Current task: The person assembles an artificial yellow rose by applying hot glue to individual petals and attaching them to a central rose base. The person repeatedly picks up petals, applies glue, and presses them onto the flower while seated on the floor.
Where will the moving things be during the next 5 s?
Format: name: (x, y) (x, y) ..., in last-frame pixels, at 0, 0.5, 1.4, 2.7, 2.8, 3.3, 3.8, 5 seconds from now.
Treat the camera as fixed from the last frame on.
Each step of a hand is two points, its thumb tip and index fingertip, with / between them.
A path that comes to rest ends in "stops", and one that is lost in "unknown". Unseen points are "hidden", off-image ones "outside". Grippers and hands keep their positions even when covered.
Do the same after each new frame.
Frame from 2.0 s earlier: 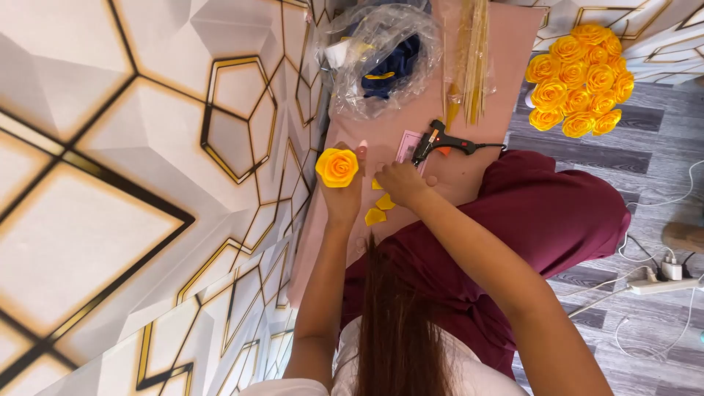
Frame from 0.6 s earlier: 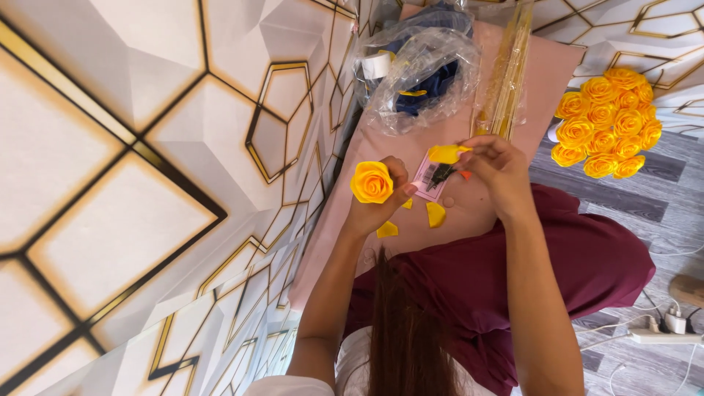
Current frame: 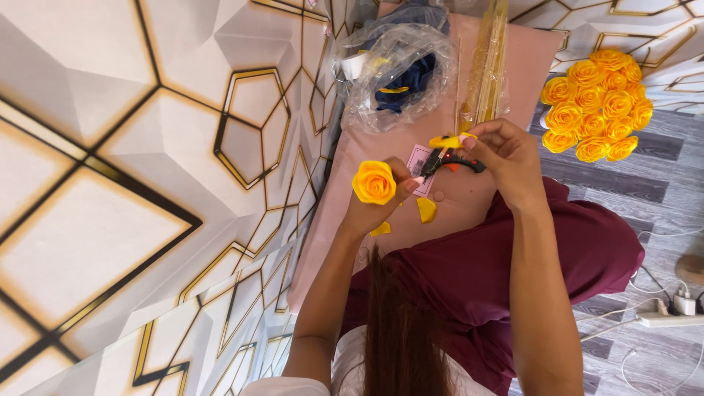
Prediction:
yellow ribbon rose on a stick: (374, 183) (395, 149) (366, 136) (371, 133) (371, 133) (370, 134) (374, 136) (390, 140)
black hot glue gun: (438, 160) (438, 160) (457, 133) (476, 116) (478, 115) (482, 114) (482, 111) (495, 97)
yellow ribbon petal: (447, 142) (440, 158) (407, 132) (412, 127) (412, 126) (412, 128) (416, 132) (433, 139)
left hand: (414, 181)/(410, 185) (429, 163)/(425, 154) (399, 141)/(397, 137) (406, 138)/(402, 134) (404, 137)/(401, 134) (404, 140)/(402, 135) (408, 144)/(406, 138) (424, 150)/(424, 145)
right hand: (461, 142)/(467, 133) (439, 150)/(436, 132) (457, 156)/(477, 135) (481, 134)/(502, 112) (482, 133)/(504, 111) (487, 133)/(510, 111) (488, 130)/(510, 109) (501, 118)/(524, 98)

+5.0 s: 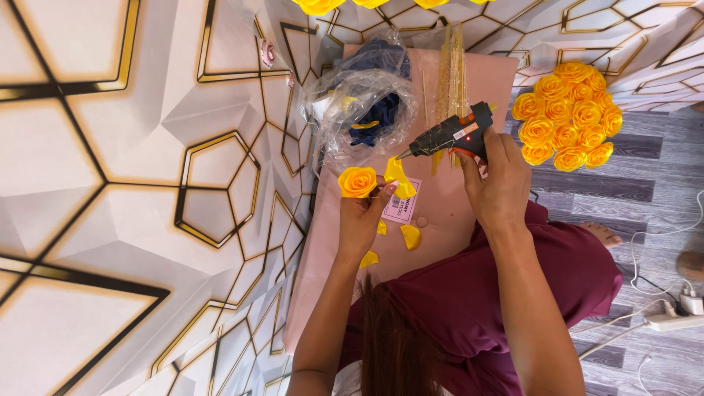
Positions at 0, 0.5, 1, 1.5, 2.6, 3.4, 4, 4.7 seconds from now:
yellow ribbon rose on a stick: (357, 183) (360, 186) (353, 191) (342, 197) (372, 213) (384, 225) (386, 222) (394, 222)
black hot glue gun: (454, 133) (453, 134) (433, 156) (412, 183) (410, 191) stops
yellow ribbon petal: (398, 178) (397, 181) (391, 176) (388, 190) (434, 200) (409, 222) stops
left hand: (391, 190)/(392, 184) (391, 196)/(387, 189) (382, 189)/(379, 180) (368, 199)/(369, 183) (386, 209)/(390, 200) (415, 222)/(404, 214) (417, 219)/(403, 212) (422, 221)/(410, 209)
right hand: (463, 151)/(481, 132) (462, 151)/(479, 132) (437, 177)/(453, 154) (420, 170)/(419, 159) (438, 196)/(429, 190) (413, 227)/(410, 207) (419, 219)/(417, 199) (409, 230)/(406, 203)

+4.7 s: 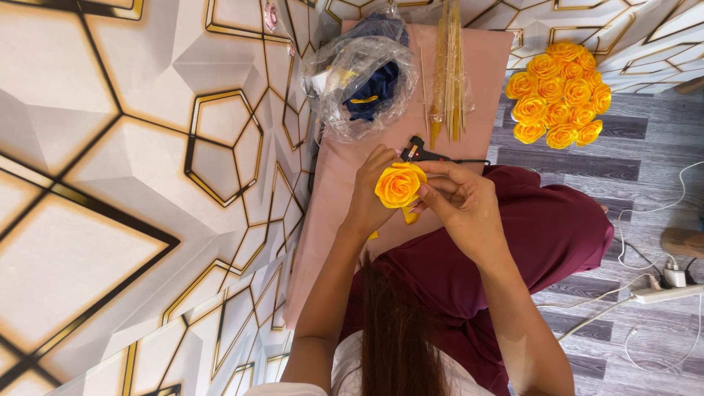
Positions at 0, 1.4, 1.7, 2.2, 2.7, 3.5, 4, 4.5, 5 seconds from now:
yellow ribbon rose on a stick: (398, 186) (397, 198) (402, 199) (408, 203) (398, 178) (402, 180) (413, 183) (425, 179) (427, 184)
left hand: (424, 187)/(412, 176) (400, 215)/(417, 184) (410, 220)/(427, 184) (422, 218)/(440, 192) (424, 199)/(422, 180) (429, 223)/(416, 217) (429, 217)/(445, 192) (440, 213)/(455, 185) (438, 217)/(449, 190)
right hand: (415, 189)/(411, 163) (424, 194)/(402, 171) (421, 209)/(404, 173) (407, 212)/(408, 187) (405, 201)/(415, 182) (429, 201)/(438, 163) (413, 207)/(425, 193) (417, 197)/(431, 190) (425, 200)/(433, 188)

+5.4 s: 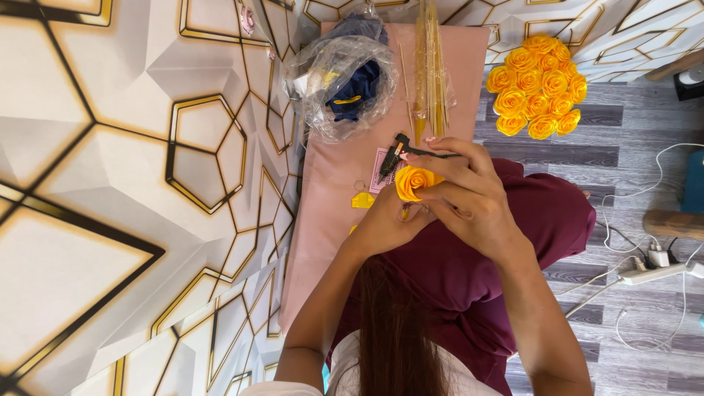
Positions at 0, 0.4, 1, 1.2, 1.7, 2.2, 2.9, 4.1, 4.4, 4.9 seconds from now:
yellow ribbon rose on a stick: (416, 183) (414, 198) (411, 164) (410, 164) (410, 159) (384, 174) (339, 182) (341, 192) (361, 191) (377, 185)
yellow ribbon petal: (398, 212) (398, 212) (398, 212) (398, 212) (398, 212) (398, 212) (398, 212) (386, 198) (389, 184) (391, 181)
left hand: (425, 211)/(436, 188) (430, 218)/(437, 195) (401, 179)/(401, 136) (401, 181)/(391, 132) (403, 180)/(388, 136) (406, 177)/(388, 165) (363, 173)/(357, 170) (377, 184)/(360, 179) (389, 189)/(376, 178) (402, 190)/(388, 173)
right hand: (412, 192)/(418, 193) (412, 204)/(416, 208) (407, 184)/(423, 165) (396, 181)/(417, 167) (395, 177)/(419, 165) (409, 186)/(411, 171) (360, 153)/(351, 155) (392, 199)/(384, 195) (396, 182)/(388, 170) (392, 183)/(386, 168)

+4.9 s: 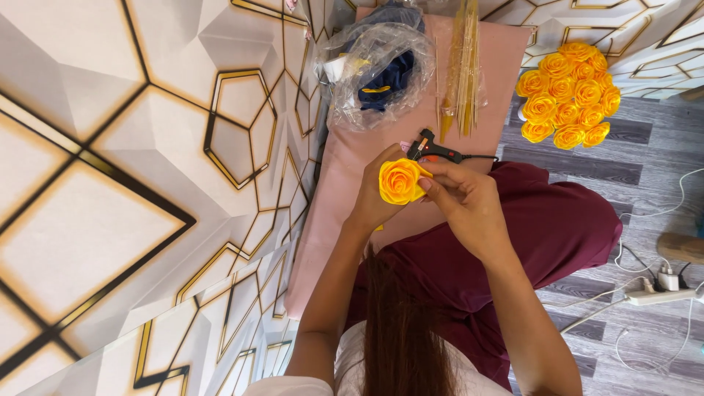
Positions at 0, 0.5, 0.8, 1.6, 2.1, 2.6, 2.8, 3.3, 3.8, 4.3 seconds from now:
yellow ribbon rose on a stick: (400, 181) (402, 180) (399, 180) (371, 160) (340, 147) (326, 151) (321, 150) (356, 147) (381, 144) (364, 147)
black hot glue gun: (425, 145) (425, 145) (425, 145) (425, 145) (425, 145) (403, 140) (406, 120) hidden hidden hidden
yellow ribbon petal: (421, 179) (426, 182) (424, 182) (434, 140) (397, 133) (379, 140) (375, 139) (411, 149) (432, 137) (406, 138)
left hand: (426, 189)/(413, 170) (424, 190)/(413, 165) (424, 192)/(415, 168) (417, 154)/(413, 150) (378, 143)/(375, 137) (365, 146)/(361, 140) (361, 146)/(357, 140) (394, 154)/(392, 147) (424, 148)/(420, 139) (397, 148)/(387, 138)
right hand: (420, 181)/(414, 166) (444, 169)/(412, 159) (426, 183)/(411, 159) (439, 140)/(443, 137) (436, 131)/(445, 123) (419, 160)/(432, 135) (429, 140)/(454, 124) (426, 137)/(438, 112) (444, 139)/(454, 116) (459, 117)/(473, 107)

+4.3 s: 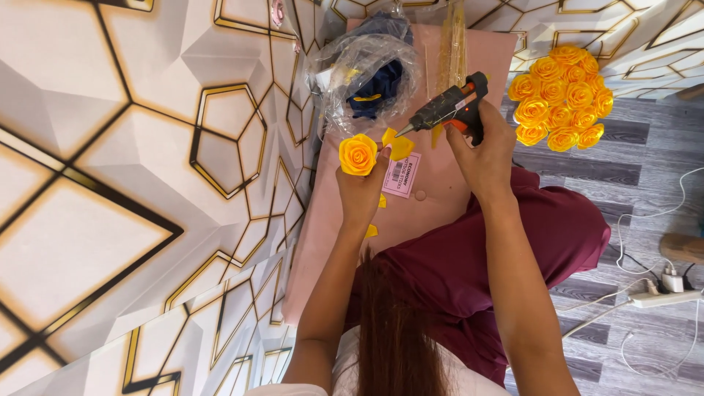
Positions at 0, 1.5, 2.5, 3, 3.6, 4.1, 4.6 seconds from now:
yellow ribbon rose on a stick: (357, 155) (367, 157) (337, 153) (333, 153) (329, 152) (323, 158) (332, 164)
black hot glue gun: (451, 106) (452, 107) (450, 110) (449, 111) (435, 120) (420, 149) (421, 148)
yellow ribbon petal: (397, 145) (400, 148) (382, 141) (379, 139) (376, 138) (376, 142) (396, 139)
left hand: (390, 155)/(380, 145) (393, 161)/(382, 148) (369, 148)/(368, 138) (366, 147)/(366, 138) (363, 145)/(361, 137) (363, 148)/(362, 141) (381, 152)/(381, 142)
right hand: (450, 123)/(463, 113) (453, 125)/(472, 112) (454, 127)/(469, 113) (454, 127)/(468, 115) (434, 140)/(449, 117) (425, 171)/(439, 145) (397, 174)/(392, 146)

